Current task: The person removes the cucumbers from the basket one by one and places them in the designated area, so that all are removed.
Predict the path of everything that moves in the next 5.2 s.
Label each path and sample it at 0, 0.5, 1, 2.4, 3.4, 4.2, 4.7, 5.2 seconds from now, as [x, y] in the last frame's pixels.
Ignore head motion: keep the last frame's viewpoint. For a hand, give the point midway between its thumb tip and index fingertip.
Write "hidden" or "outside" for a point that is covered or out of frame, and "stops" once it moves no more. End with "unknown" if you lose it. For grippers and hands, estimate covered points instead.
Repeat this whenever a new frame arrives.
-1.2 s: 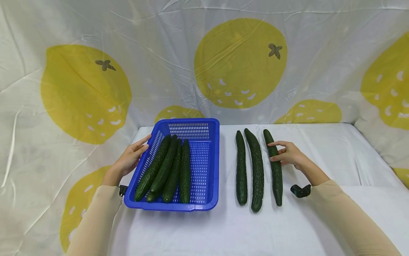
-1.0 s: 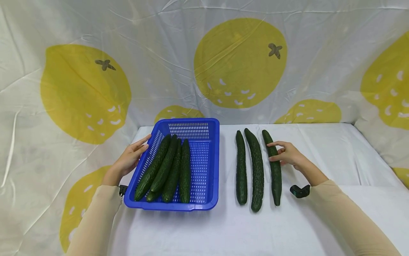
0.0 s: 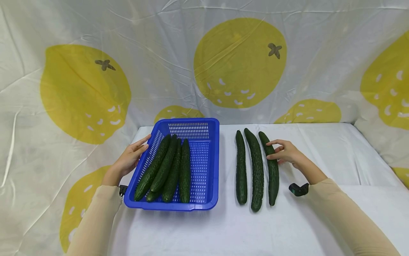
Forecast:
right hand: [263, 151] [261, 141] [243, 125] [186, 129] [175, 145] [176, 155] [177, 158] [176, 159]

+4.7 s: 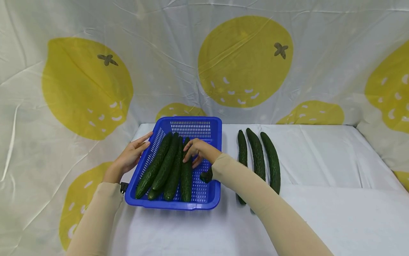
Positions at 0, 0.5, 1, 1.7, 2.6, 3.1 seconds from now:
thick bumpy green cucumber: [186, 170] [186, 170] [186, 169] [186, 165] [195, 156] [205, 153]
right hand: [179, 157] [178, 158] [178, 157] [178, 150] [186, 139] [196, 135]

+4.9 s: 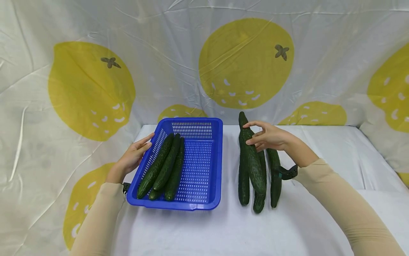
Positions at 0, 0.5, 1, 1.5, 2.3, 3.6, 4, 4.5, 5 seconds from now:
thick bumpy green cucumber: [252, 154] [263, 156] [272, 159] [283, 163] [291, 169] stops
right hand: [241, 135] [253, 138] [263, 142] [274, 146] [283, 152] [279, 156] [279, 156] [281, 152] [284, 142]

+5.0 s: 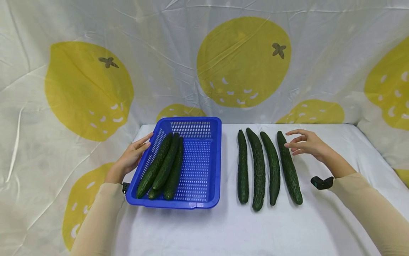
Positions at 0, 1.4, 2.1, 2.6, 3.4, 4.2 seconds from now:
right hand: [283, 139] [229, 118] [200, 123] [183, 130] [170, 140] [162, 148]

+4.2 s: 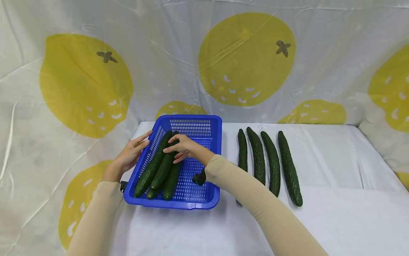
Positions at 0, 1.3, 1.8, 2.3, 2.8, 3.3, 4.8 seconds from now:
straight glossy green cucumber: [167, 161] [167, 163] [171, 160] [170, 159] [176, 158] [188, 161] [241, 154]
right hand: [161, 147] [162, 148] [164, 145] [161, 144] [167, 142] [179, 143] [231, 137]

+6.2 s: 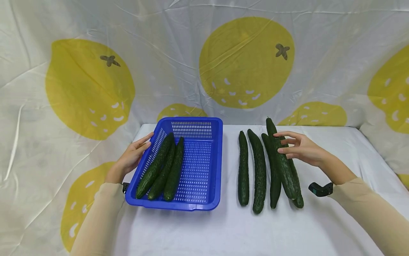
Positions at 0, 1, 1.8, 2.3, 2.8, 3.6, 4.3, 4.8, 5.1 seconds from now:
straight glossy green cucumber: [281, 159] [302, 166] [306, 170] stops
right hand: [273, 143] [294, 151] [298, 155] [297, 156] [296, 156] [300, 155] [295, 142] [276, 134] [262, 127]

